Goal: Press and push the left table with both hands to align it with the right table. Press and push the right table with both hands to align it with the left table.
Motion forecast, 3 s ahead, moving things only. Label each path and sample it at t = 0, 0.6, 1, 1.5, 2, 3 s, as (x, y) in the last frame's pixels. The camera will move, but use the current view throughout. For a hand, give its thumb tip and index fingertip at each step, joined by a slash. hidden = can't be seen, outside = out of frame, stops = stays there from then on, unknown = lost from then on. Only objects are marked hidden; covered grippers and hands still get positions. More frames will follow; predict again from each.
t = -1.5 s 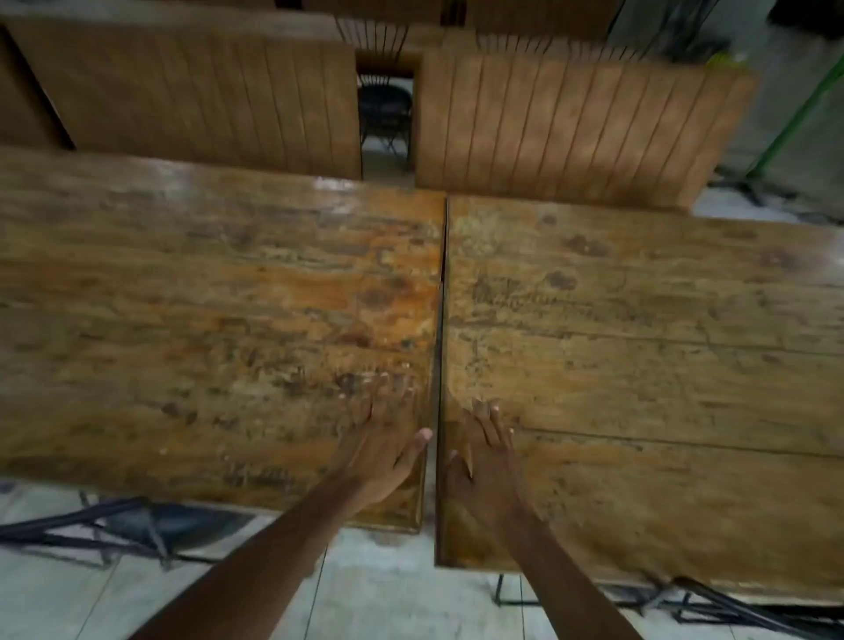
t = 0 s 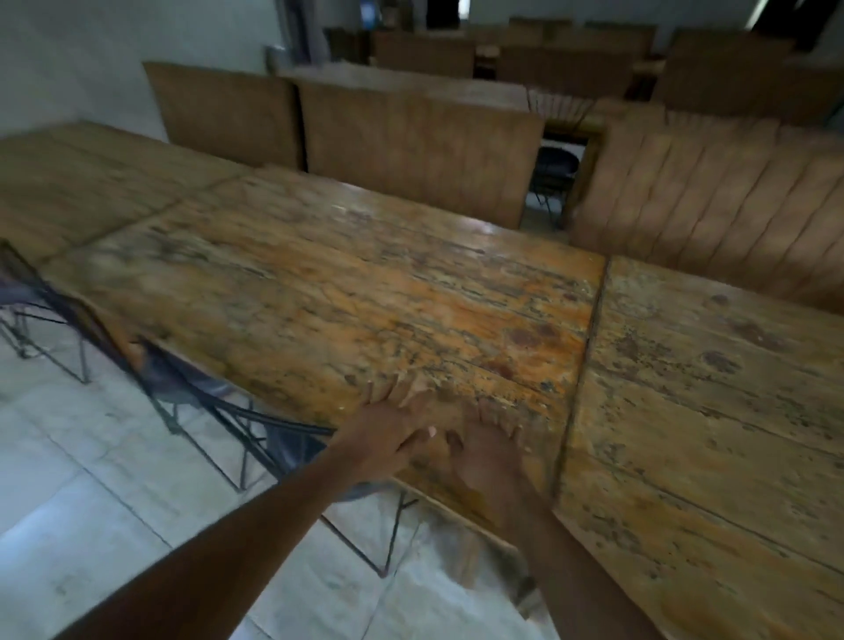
wooden plank table: (92, 185) (92, 185) (92, 185) (92, 185) (65, 202) (119, 210)
left hand: (433, 428)/(430, 386) outside outside outside (52, 242)/(75, 236) (80, 231)/(104, 224)
right hand: (447, 431)/(458, 407) outside/(33, 288) outside outside (73, 241)/(95, 234) (78, 247)/(98, 239)

